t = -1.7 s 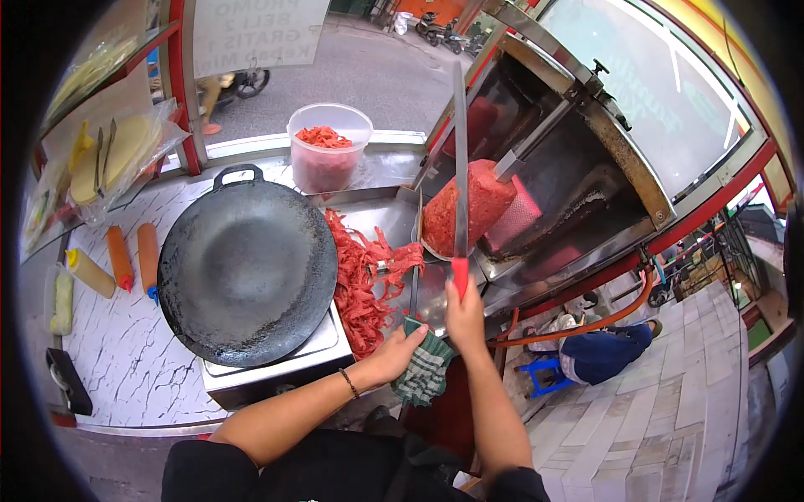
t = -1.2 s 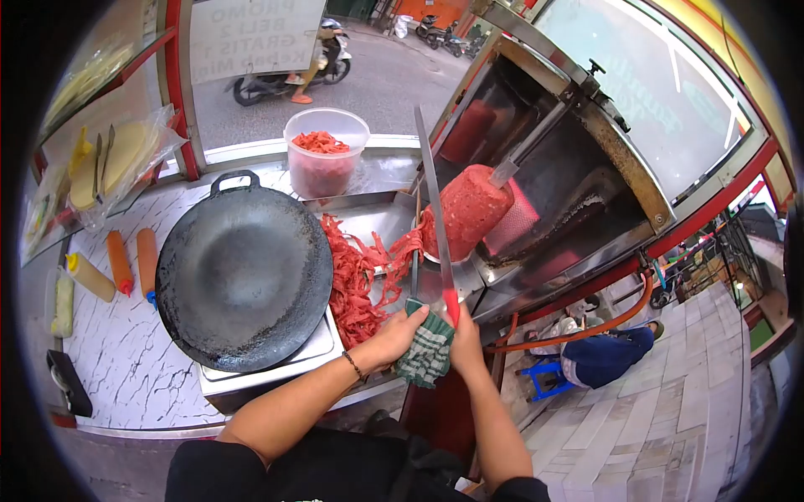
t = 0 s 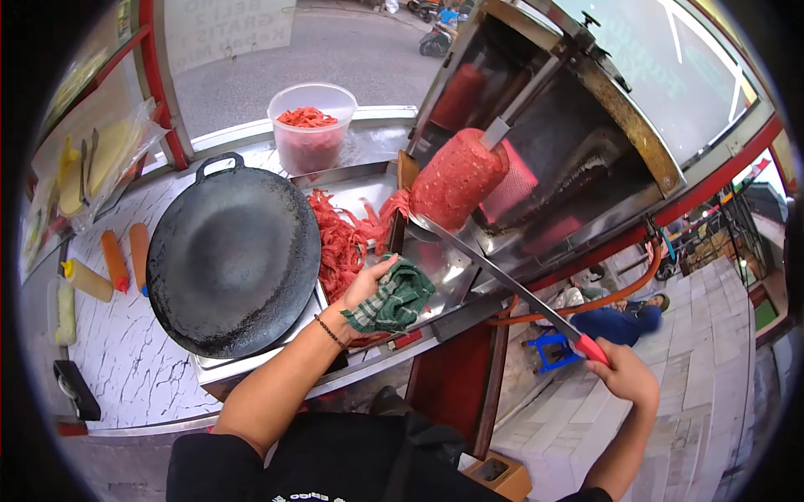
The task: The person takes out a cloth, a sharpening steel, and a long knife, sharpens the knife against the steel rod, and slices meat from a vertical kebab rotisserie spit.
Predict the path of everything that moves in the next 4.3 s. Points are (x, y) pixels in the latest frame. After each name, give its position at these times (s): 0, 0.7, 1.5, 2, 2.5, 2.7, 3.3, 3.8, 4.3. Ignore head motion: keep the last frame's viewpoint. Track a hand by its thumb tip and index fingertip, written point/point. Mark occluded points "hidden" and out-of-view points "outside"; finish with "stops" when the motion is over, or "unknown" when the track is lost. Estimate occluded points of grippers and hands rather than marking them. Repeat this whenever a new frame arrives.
long knife with red handle: (509, 282) (466, 143) (432, 222) (480, 289) (470, 172) (468, 140) (441, 206) (431, 207) (459, 282)
green checkered cloth: (394, 299) (417, 354) (421, 323) (405, 296) (411, 351) (420, 356) (422, 334) (429, 323) (410, 296)
metal spatula with black handle: (402, 205) (405, 236) (407, 209) (401, 202) (401, 230) (407, 233) (408, 223) (411, 213) (402, 200)
left hand: (394, 251)/(413, 272) (415, 308)/(420, 323) (418, 277)/(429, 289) (398, 249)/(422, 271) (410, 306)/(420, 319) (420, 313)/(425, 318) (422, 291)/(427, 305) (425, 277)/(434, 298) (402, 251)/(427, 273)
right hand: (585, 362)/(594, 354) (446, 257)/(450, 252) (442, 317)/(446, 304) (532, 377)/(536, 366) (475, 294)/(477, 290) (449, 251)/(451, 250) (435, 317)/(440, 298) (445, 322)/(448, 311) (497, 373)/(499, 361)

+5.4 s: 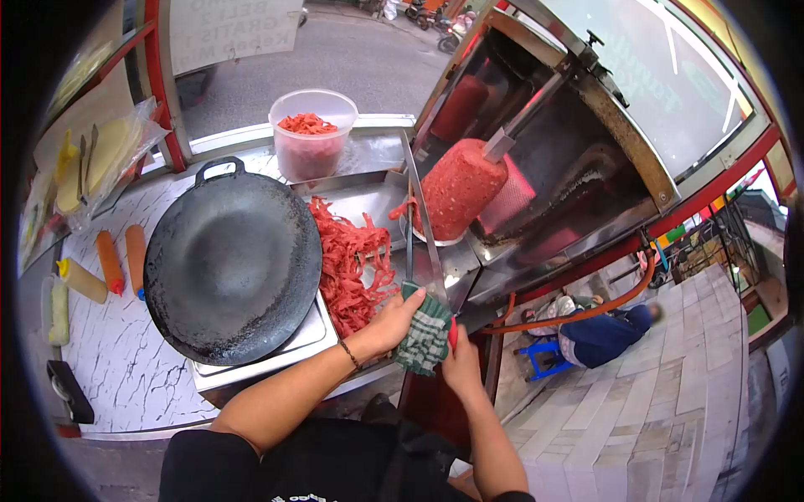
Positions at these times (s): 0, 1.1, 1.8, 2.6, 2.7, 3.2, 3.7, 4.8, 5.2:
long knife with red handle: (427, 236) (462, 167) (434, 236) (482, 299) (486, 267) (459, 201) (437, 219) (454, 282) (481, 297)
green checkered cloth: (423, 334) (413, 366) (416, 340) (394, 314) (394, 331) (412, 359) (416, 348) (405, 307) (394, 310)
metal spatula with black handle: (410, 228) (405, 245) (407, 228) (404, 215) (401, 222) (408, 239) (408, 232) (406, 213) (406, 215)
left hand: (420, 285)/(430, 305) (412, 320)/(419, 334) (417, 296)/(423, 313) (391, 272)/(411, 290) (393, 287)/(411, 310) (414, 317)/(420, 322) (417, 303)/(423, 319) (396, 260)/(418, 279) (391, 262)/(409, 283)
right hand: (443, 330)/(450, 319) (455, 284)/(458, 277) (433, 334)/(436, 315) (537, 388)/(541, 380) (528, 372)/(530, 364) (435, 300)/(441, 289) (437, 319)/(442, 308) (498, 367)/(506, 360) (543, 381)/(549, 371)

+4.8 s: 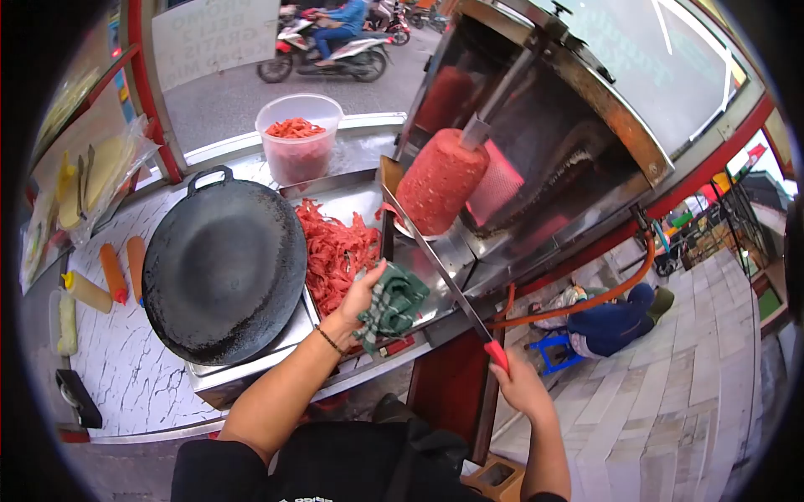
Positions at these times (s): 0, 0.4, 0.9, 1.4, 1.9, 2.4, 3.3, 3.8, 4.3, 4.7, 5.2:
long knife with red handle: (443, 276) (471, 290) (485, 295) (483, 295) (454, 147) (436, 193) (414, 225) (443, 274) (478, 294) (478, 294) (481, 277)
green checkered cloth: (392, 304) (380, 307) (376, 309) (367, 326) (400, 371) (398, 355) (406, 332) (386, 310) (376, 315) (373, 319) (363, 351)
metal spatula with black handle: (388, 208) (387, 210) (384, 212) (379, 218) (392, 248) (388, 233) (390, 222) (385, 210) (382, 215) (381, 216) (374, 232)
left hand: (381, 256)/(404, 275) (374, 259)/(393, 279) (372, 262)/(388, 280) (366, 275)/(383, 305) (400, 329)/(404, 331) (400, 308)/(405, 323) (406, 281)/(415, 304) (374, 257)/(400, 282) (371, 262)/(387, 283) (367, 265)/(386, 288) (364, 296)/(383, 324)
right hand: (493, 364)/(502, 355) (539, 377)/(547, 367) (557, 381)/(567, 369) (559, 378)/(568, 370) (438, 259)/(441, 257) (420, 304)/(428, 289) (432, 325)/(438, 314) (494, 365)/(502, 356) (546, 377)/(554, 366) (549, 377)/(556, 366) (551, 371)/(555, 360)

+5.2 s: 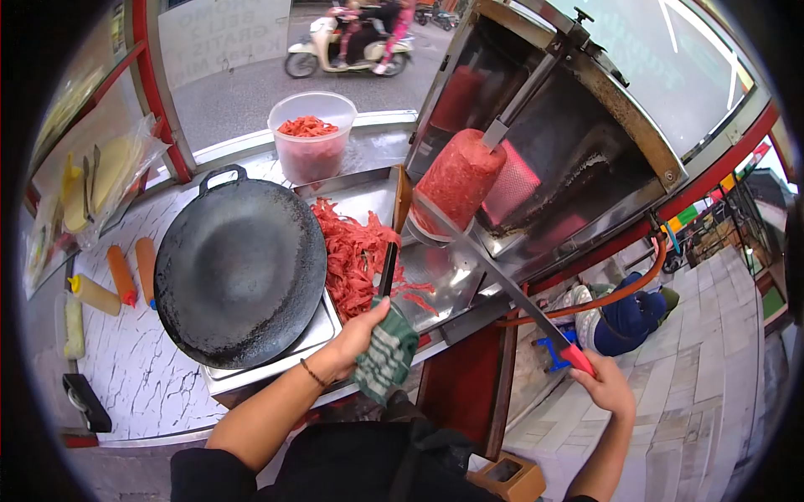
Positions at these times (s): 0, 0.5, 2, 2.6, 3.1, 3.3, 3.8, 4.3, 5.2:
long knife with red handle: (500, 276) (463, 170) (439, 257) (459, 160) (440, 202) (436, 238) (453, 262) (499, 298) (476, 157)
green checkered cloth: (386, 351) (420, 362) (421, 310) (423, 361) (429, 340) (427, 329) (412, 309) (401, 315) (427, 363)
metal spatula with black handle: (396, 232) (409, 240) (407, 208) (408, 242) (411, 228) (411, 219) (407, 210) (404, 214) (413, 243)
left hand: (387, 296)/(405, 324) (419, 313)/(424, 327) (410, 259)/(436, 285) (419, 315)/(426, 325) (426, 294)/(432, 314) (425, 282)/(433, 305) (401, 259)/(426, 282) (395, 266)/(414, 285) (429, 325)/(432, 326)
right hand: (568, 368)/(570, 357) (451, 286)/(456, 279) (472, 353)/(478, 340) (457, 282)/(461, 277) (446, 316)/(451, 302) (451, 334)/(456, 322) (505, 354)/(514, 349) (565, 379)/(572, 368) (455, 277)/(458, 270)

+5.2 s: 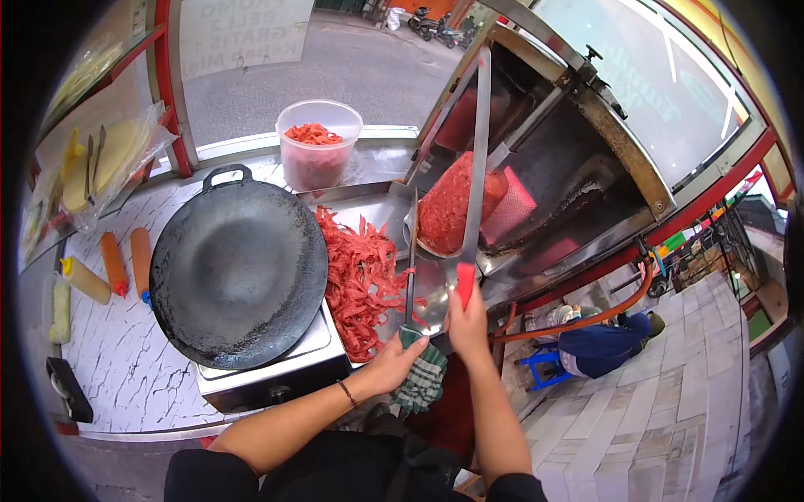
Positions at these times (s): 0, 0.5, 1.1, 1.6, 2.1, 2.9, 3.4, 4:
long knife with red handle: (479, 178) (459, 232) (441, 226) (437, 270) (486, 312) (469, 202) (444, 205) (451, 299)
green checkered cloth: (420, 374) (417, 366) (423, 349) (418, 327) (397, 318) (416, 371) (422, 362) (413, 331)
metal spatula with black handle: (412, 257) (411, 250) (410, 240) (409, 227) (408, 223) (409, 254) (412, 247) (407, 226)
left hand: (424, 338)/(425, 339) (424, 326)/(427, 332) (425, 307)/(429, 323) (416, 278)/(431, 308) (398, 271)/(415, 296) (417, 328)/(421, 339) (426, 317)/(429, 335) (410, 280)/(430, 311)
right hand: (451, 292)/(454, 285) (436, 328)/(443, 313) (439, 338)/(442, 323) (458, 360)/(464, 353) (541, 393)/(547, 386) (468, 313)/(470, 308) (443, 313)/(448, 302) (485, 391)/(489, 377)

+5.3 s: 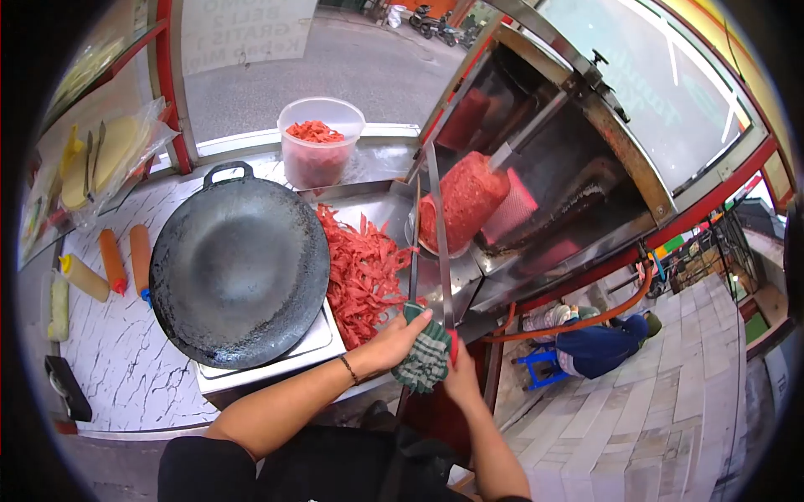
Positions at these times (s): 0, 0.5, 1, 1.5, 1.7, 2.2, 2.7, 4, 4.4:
long knife with red handle: (443, 251) (437, 265) (469, 220) (445, 222) (440, 266) (456, 313) (460, 190) (482, 315) (481, 307)
green checkered cloth: (423, 351) (423, 332) (408, 363) (424, 356) (424, 349) (412, 328) (426, 367) (402, 327) (400, 330)
left hand: (426, 307)/(430, 326) (417, 285)/(437, 311) (413, 318)/(422, 337) (429, 313)/(430, 335) (428, 303)/(432, 325) (407, 278)/(430, 304) (426, 319)/(433, 331) (394, 275)/(419, 300) (395, 279)/(417, 304)
right hand: (442, 346)/(447, 331) (464, 365)/(468, 355) (465, 331)/(467, 324) (442, 334)/(443, 317) (441, 363)/(445, 345) (488, 400)/(489, 385) (448, 298)/(455, 292) (529, 393)/(533, 384) (541, 393)/(549, 384)

